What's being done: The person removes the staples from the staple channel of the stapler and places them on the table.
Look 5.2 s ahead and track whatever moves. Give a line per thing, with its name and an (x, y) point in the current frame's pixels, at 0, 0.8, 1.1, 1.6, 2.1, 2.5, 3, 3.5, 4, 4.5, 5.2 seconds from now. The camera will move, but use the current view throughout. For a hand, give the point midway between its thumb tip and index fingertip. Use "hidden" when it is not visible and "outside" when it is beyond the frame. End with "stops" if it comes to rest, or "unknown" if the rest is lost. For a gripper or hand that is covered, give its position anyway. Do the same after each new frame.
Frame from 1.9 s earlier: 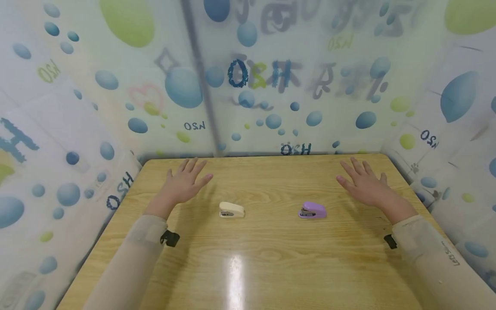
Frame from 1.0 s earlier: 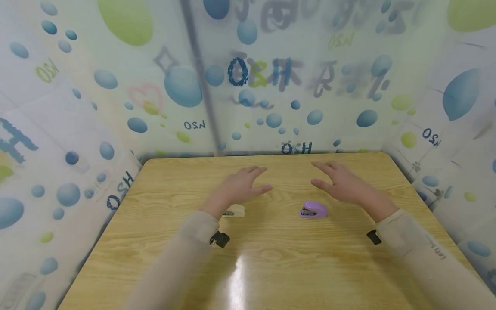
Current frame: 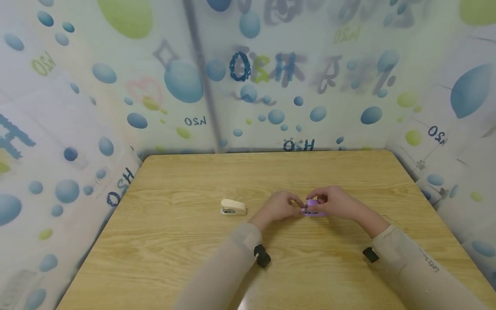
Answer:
purple stapler: (314, 208) (314, 209) (317, 210) (322, 209) (324, 209) (326, 209) (327, 209) (326, 209) (326, 209) (320, 211) (312, 212)
right hand: (304, 204) (305, 205) (312, 200) (329, 200) (334, 200) (341, 204) (341, 203) (338, 190) (325, 192) (315, 200) (311, 208)

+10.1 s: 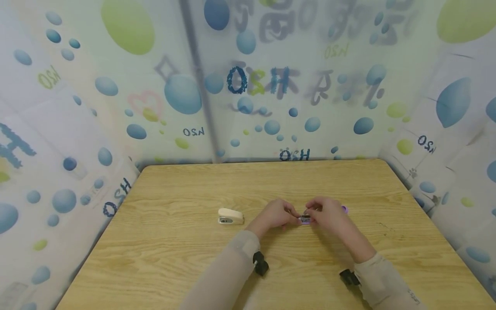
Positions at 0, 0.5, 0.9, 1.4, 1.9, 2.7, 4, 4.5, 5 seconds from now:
purple stapler: (306, 220) (321, 218) stops
strip of staples: (306, 212) (322, 197) (346, 188) (365, 199) (362, 214) stops
left hand: (297, 221) (297, 221) (297, 222) (298, 221) (297, 222) (298, 222) (297, 222) (291, 216) (240, 193)
right hand: (303, 210) (319, 195) (344, 186) (365, 199) (362, 213) (360, 216) (359, 212) (337, 183) (279, 189)

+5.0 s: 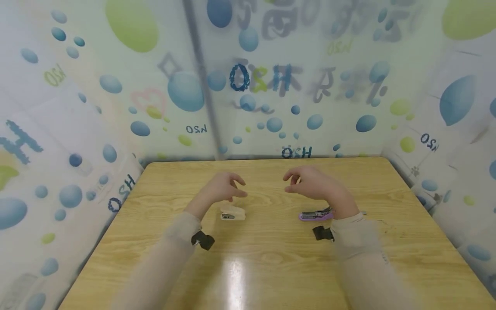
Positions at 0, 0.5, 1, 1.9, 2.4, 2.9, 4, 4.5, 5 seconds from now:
cream stapler: (233, 214) (233, 214) (225, 210) (226, 209) (232, 211) (237, 212) (243, 212) (242, 213) (230, 217)
left hand: (242, 190) (213, 206) (221, 217) stops
right hand: (280, 186) (232, 201) (214, 210) (218, 208) (227, 203) (240, 202) (252, 204) (249, 196) (225, 209)

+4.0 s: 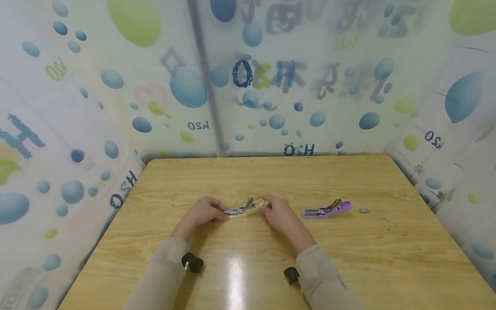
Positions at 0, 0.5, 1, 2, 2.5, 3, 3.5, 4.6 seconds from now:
cream stapler: (245, 209) (244, 210) (232, 214) (251, 203) (252, 203) (252, 204) (253, 204) (243, 210)
right hand: (255, 201) (252, 194) (228, 206) (227, 215) (225, 210) (220, 208) (218, 205) (246, 188)

